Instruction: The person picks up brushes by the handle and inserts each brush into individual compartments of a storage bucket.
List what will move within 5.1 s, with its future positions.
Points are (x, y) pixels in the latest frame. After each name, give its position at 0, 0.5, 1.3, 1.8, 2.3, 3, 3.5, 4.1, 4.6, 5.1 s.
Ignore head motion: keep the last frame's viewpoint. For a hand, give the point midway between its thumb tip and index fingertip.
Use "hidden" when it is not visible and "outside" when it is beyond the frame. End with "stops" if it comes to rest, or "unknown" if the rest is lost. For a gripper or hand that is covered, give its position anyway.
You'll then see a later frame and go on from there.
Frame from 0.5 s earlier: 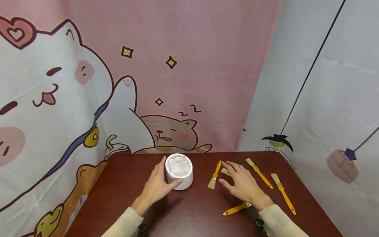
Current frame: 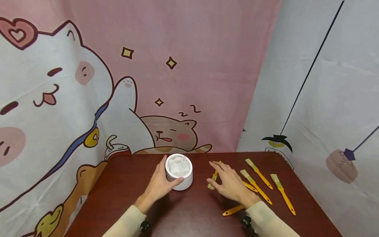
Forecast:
white round storage bucket with compartments: (179, 171) (179, 171) (182, 173) (186, 176) (191, 180) (198, 185) stops
yellow-handled paintbrush: (241, 207) (241, 207) (241, 207) (241, 207) (241, 207) (241, 207) (241, 207) (242, 206) (235, 200) (234, 197)
left hand: (179, 167) (179, 168) (182, 170) (186, 174) (191, 178) (197, 182) stops
right hand: (212, 172) (204, 173) (199, 173) (201, 176) (207, 181) (213, 187) (223, 186) (244, 205) (233, 200) (237, 192)

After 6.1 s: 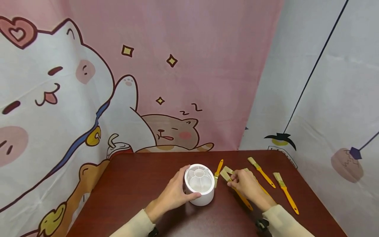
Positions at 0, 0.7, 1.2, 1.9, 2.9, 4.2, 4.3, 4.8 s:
yellow-handled paintbrush: (236, 190) (231, 183) (226, 178) (218, 175) (206, 175) (202, 190) stops
right hand: (234, 184) (230, 177) (226, 174) (219, 173) (210, 175) (207, 192) (207, 192) (211, 187)

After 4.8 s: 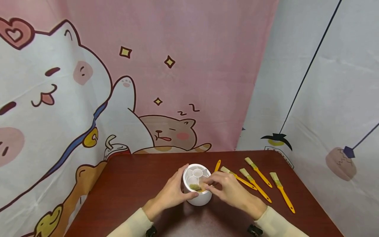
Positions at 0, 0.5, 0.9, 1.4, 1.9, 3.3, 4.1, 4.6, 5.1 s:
yellow-handled paintbrush: (199, 189) (196, 189) (196, 189) (192, 188) (189, 187) (187, 185) (183, 180) stops
yellow-handled paintbrush: (239, 178) (239, 178) (239, 178) (232, 175) (235, 177) (234, 174) (233, 179) (232, 177) (231, 174)
right hand: (209, 187) (221, 173) (229, 168) (236, 171) (238, 173) (235, 175) (237, 177) (237, 176) (235, 173)

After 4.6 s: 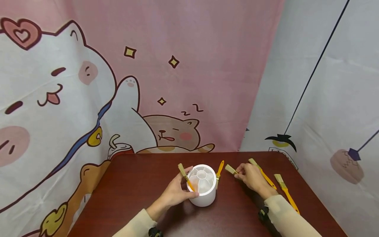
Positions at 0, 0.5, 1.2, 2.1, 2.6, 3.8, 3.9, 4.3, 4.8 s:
yellow-handled paintbrush: (239, 175) (238, 173) (234, 170) (228, 169) (222, 170) (205, 177) (204, 176) (202, 177) (200, 177)
right hand: (241, 176) (239, 172) (235, 170) (228, 168) (223, 170) (208, 175) (207, 175) (205, 177) (204, 178)

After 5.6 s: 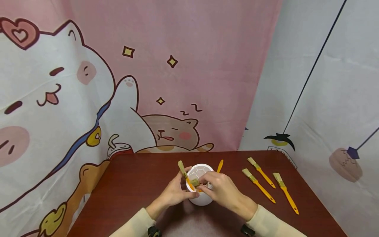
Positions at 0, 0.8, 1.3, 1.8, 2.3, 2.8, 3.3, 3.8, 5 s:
yellow-handled paintbrush: (186, 177) (186, 177) (186, 177) (186, 177) (187, 175) (188, 172) (189, 170) (189, 169) (192, 166)
yellow-handled paintbrush: (198, 186) (196, 188) (194, 188) (194, 188) (194, 188) (190, 186) (188, 184) (189, 183) (186, 179)
yellow-handled paintbrush: (218, 171) (218, 171) (218, 171) (218, 171) (218, 171) (220, 173) (227, 177) (231, 179) (228, 173)
right hand: (203, 187) (202, 192) (211, 181) (222, 165) (223, 170) (221, 178) (225, 179) (226, 179) (230, 173)

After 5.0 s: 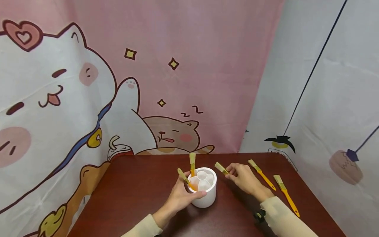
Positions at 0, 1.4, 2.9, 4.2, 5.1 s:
yellow-handled paintbrush: (229, 174) (219, 167) (204, 176) (203, 184) (202, 186)
right hand: (230, 175) (220, 167) (206, 176) (207, 187) (205, 189)

